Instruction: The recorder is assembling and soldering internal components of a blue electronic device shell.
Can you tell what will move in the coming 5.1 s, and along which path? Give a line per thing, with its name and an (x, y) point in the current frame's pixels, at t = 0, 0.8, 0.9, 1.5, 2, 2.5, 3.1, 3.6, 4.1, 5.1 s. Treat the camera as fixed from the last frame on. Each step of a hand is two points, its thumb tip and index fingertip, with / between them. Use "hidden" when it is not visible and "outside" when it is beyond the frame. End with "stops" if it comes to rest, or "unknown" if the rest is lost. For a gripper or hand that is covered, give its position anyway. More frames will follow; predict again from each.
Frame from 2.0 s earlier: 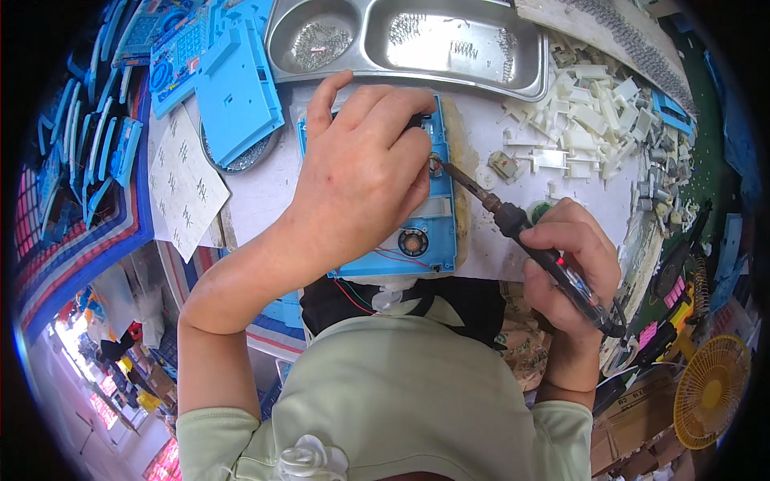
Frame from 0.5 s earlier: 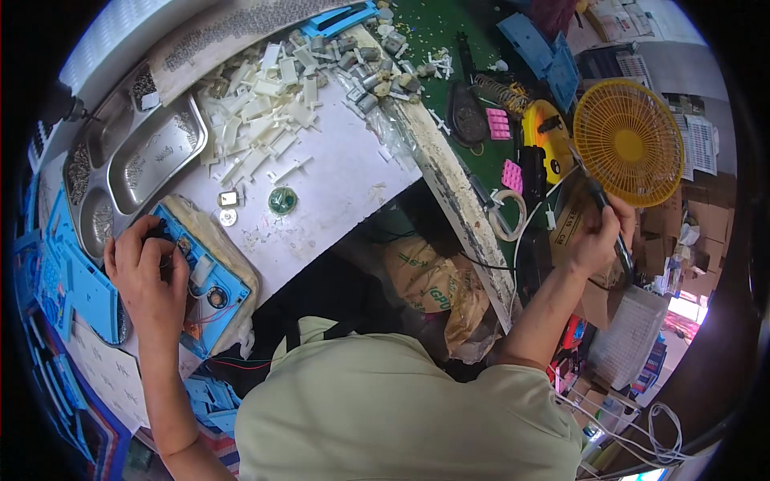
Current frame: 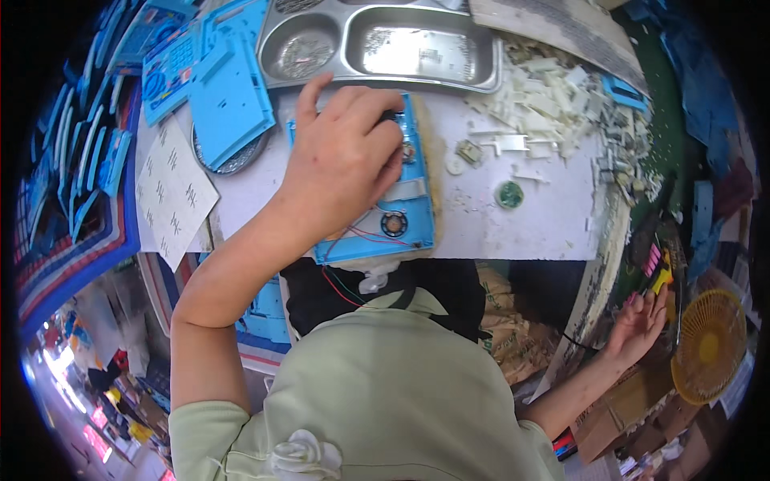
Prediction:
black soldering iron: (675, 308) (675, 308) (675, 308) (676, 327) (531, 200) (486, 179) (482, 176) (490, 178) (483, 177) (514, 170)
right hand: (662, 309)/(662, 284) (611, 252)/(611, 250) (642, 280)/(633, 294) (677, 362)/(676, 345) (569, 260)/(574, 228) (516, 233)/(526, 205) (514, 230)/(518, 206) (515, 233)/(521, 211) (508, 231)/(511, 213) (539, 235)/(550, 203)

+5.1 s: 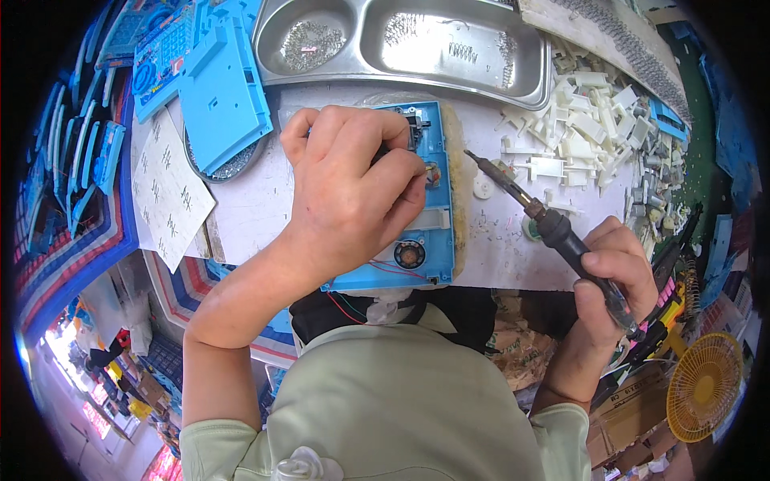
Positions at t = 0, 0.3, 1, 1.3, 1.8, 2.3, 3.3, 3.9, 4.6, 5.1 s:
black soldering iron: (559, 233) (573, 228) (585, 228) (586, 227) (593, 234) (611, 253) (634, 289) (659, 423) (680, 352) (680, 352)
blue plastic back cover: (223, 99) (223, 99) (223, 99) (223, 99) (223, 99) (223, 99) (223, 99) (170, 65) (64, 160) (306, 162)
right hand: (566, 288)/(584, 256) (577, 288)/(595, 252) (578, 285)/(595, 251) (579, 286)/(595, 252) (580, 288)/(598, 256) (605, 290)/(620, 257) (631, 326)/(644, 295) (657, 423)/(663, 418) (598, 306)/(544, 226) (361, 25)/outside

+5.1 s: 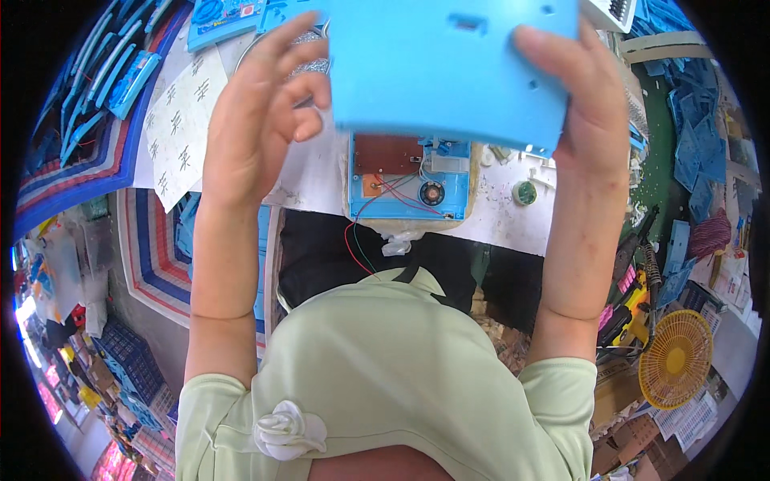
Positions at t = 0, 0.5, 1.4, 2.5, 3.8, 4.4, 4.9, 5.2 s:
blue plastic back cover: (448, 66) (610, 151) (433, 122) (412, 146) stops
left hand: (263, 55)/(309, 16) (440, 154)/(443, 132) (386, 151)/(352, 71) (369, 174)/(357, 133) (309, 104)/(298, 108) (330, 114)/(316, 127) (356, 98)/(340, 105) (345, 110)/(342, 111)
right hand: (537, 27)/outside (647, 202)/(638, 162) (488, 182)/(516, 126) (463, 192)/(456, 150) (308, 46)/(319, 40) (470, 87)/(470, 80) (350, 42)/(350, 32) (306, 48)/(310, 46)

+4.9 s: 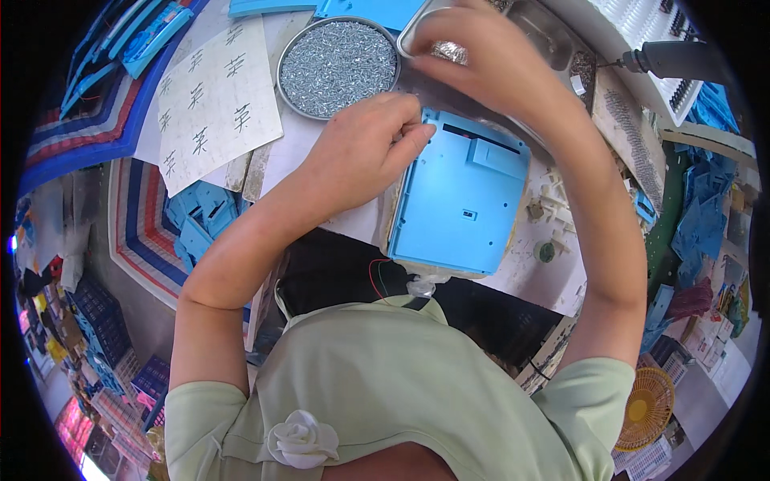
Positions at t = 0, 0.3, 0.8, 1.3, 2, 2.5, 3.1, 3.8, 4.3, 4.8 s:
gray electric screwdriver: (680, 59) (680, 59) (680, 59) (680, 59) hidden hidden hidden (662, 295) (657, 275) (662, 298)
left hand: (421, 129)/(401, 129) (407, 139)/(400, 136) (416, 126)/(402, 122) (384, 87)/(370, 82) (321, 63)/(314, 56) (350, 128)/(344, 125) (351, 199)/(351, 198) (457, 249)/(475, 242) (477, 214)/(480, 206) (488, 203)/(503, 199)
right hand: (428, 62)/(430, 50) (366, 47)/(370, 44) (421, 46)/(428, 45) (485, 83)/(493, 75) (509, 209)/(515, 203) (507, 247)/(515, 238) (581, 205)/(599, 190) (688, 275)/(681, 212) (659, 292)/(665, 226) (662, 320)/(674, 261)

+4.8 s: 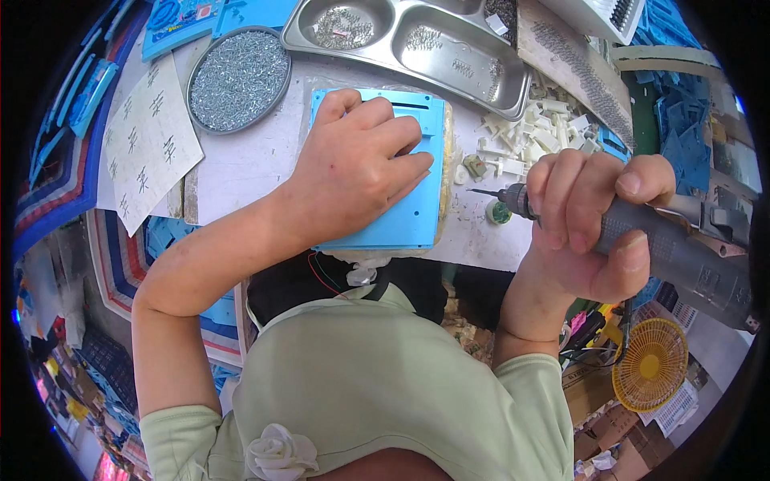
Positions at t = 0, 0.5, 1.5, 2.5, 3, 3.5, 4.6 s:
gray electric screwdriver: (638, 238) (648, 259) (483, 86) (588, 330) (565, 334) (550, 343) (560, 242)
left hand: (409, 171)/(422, 163) (427, 199)/(431, 181) (350, 185)/(350, 182) (228, 47)/(219, 43) (235, 49)/(236, 39) (342, 159)/(342, 146) (378, 215)/(385, 198)
right hand: (639, 270)/(636, 180) (657, 305)/(661, 200) (437, 205)/(471, 95) (525, 339)/(541, 271) (488, 330)/(512, 277) (463, 326)/(491, 288) (428, 220)/(469, 193)

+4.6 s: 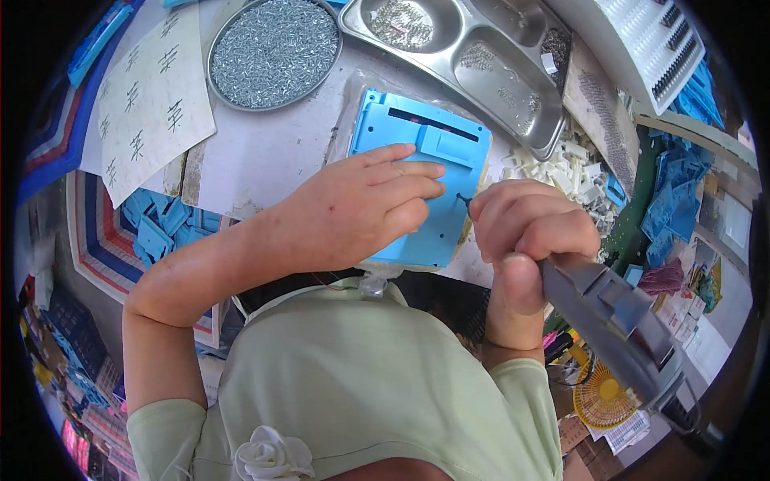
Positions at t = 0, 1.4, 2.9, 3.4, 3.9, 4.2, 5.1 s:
gray electric screwdriver: (587, 307) (587, 295) (539, 54) (586, 107) (562, 290) (516, 335) (413, 362)
left hand: (402, 229)/(413, 214) (364, 235)/(362, 223) (382, 232)/(369, 221) (376, 221)/(373, 214) (366, 192)/(351, 182) (359, 202)/(355, 186) (316, 166)/(309, 147)
right hand: (491, 272)/(526, 250) (525, 404)/(534, 260) (433, 36)/(448, 12) (375, 69)/(423, 71) (577, 340)/(521, 182) (509, 404)/(474, 224) (308, 325)/(351, 266)

